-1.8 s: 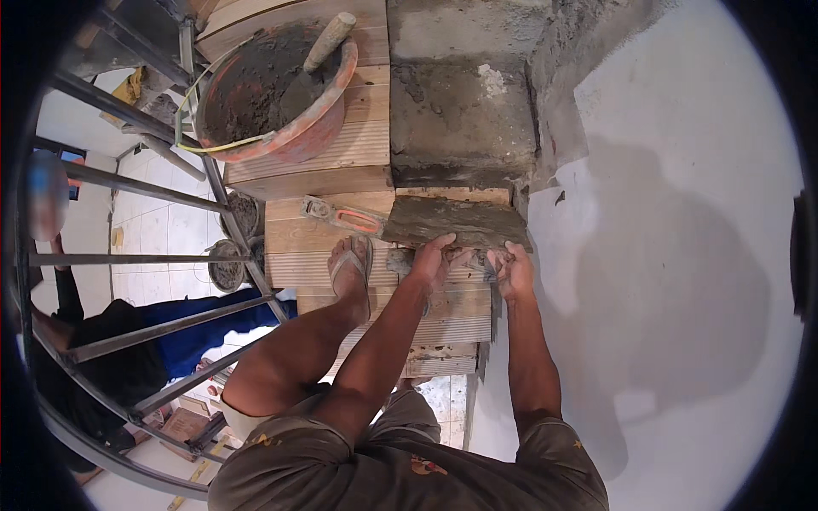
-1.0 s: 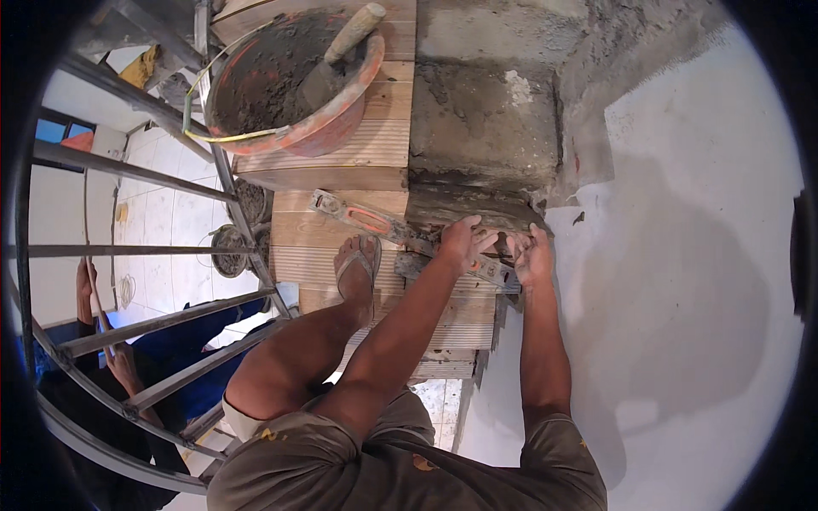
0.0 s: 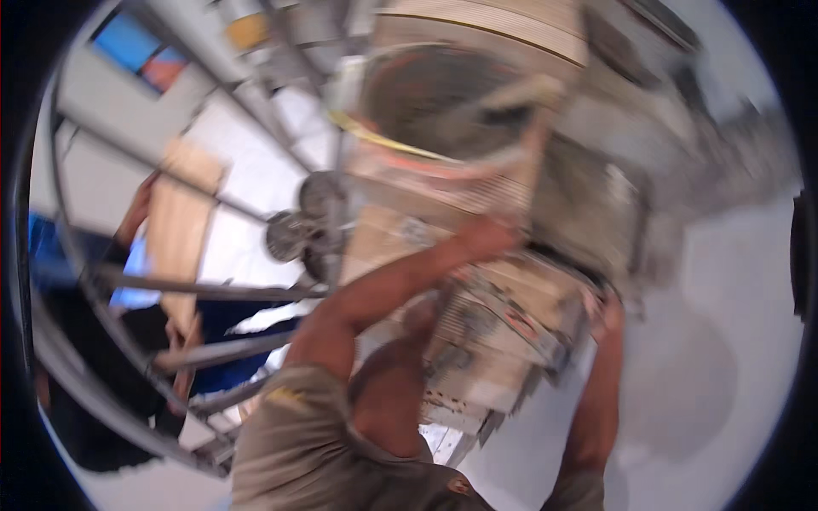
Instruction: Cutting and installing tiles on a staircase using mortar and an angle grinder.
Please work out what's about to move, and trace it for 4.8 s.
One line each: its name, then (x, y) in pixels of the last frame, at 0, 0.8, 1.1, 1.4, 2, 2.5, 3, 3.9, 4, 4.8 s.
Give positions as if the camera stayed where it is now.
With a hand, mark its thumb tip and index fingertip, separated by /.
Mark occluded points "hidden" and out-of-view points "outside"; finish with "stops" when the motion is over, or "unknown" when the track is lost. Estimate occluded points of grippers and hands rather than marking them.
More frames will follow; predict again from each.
left hand: (498, 250)/(514, 239) (521, 214)/(520, 216) (522, 197)/(524, 200) (533, 237)/(532, 235) (534, 232)/(532, 227) (512, 240)/(520, 234) (508, 242)/(513, 230) (514, 243)/(523, 237) (514, 242)/(522, 237) (524, 237)/(528, 225)
right hand: (610, 289)/(596, 286) (618, 282)/(604, 283) (620, 275)/(606, 276) (622, 274)/(606, 277) (616, 285)/(628, 282) (606, 293)/(620, 278) (605, 288)/(614, 282) (608, 291)/(625, 277) (606, 290)/(625, 276) (610, 280)/(630, 269)

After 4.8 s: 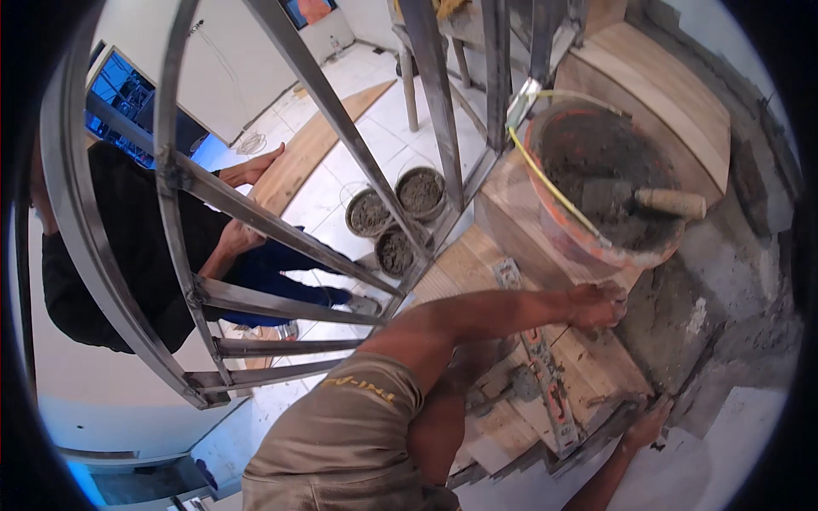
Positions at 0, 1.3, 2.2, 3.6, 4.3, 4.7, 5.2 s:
left hand: (603, 327)/(611, 318) (603, 329)/(604, 323) (602, 329)/(603, 324) (590, 315)/(603, 308) stops
right hand: (646, 398)/(667, 396) (648, 395)/(670, 396) (634, 398)/(659, 404) (578, 386)/(582, 382) (635, 396)/(619, 381) (637, 392)/(615, 376) (607, 378)/(601, 370)

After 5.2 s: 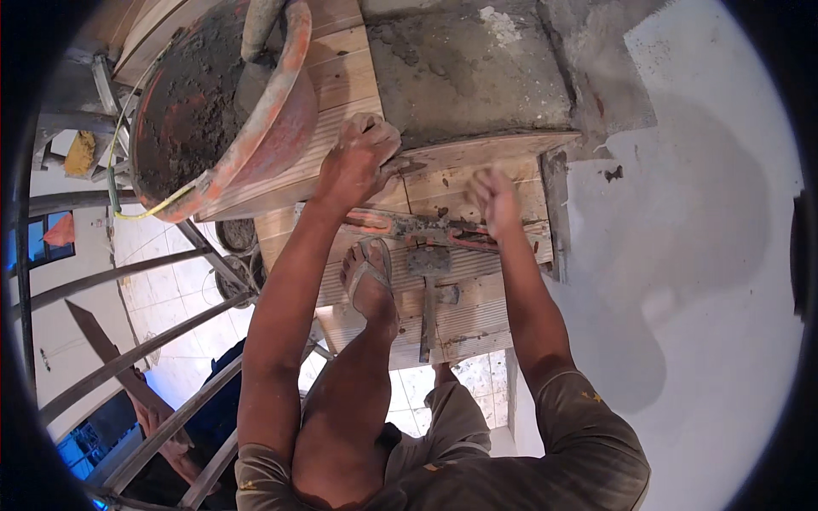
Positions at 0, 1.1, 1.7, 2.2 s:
silver and orange spirit level: (419, 229) (419, 229) (418, 213) (421, 185)
right hand: (495, 171)/(488, 166) (449, 213)/(449, 202) (484, 223)/(475, 194) (487, 194)/(492, 170)

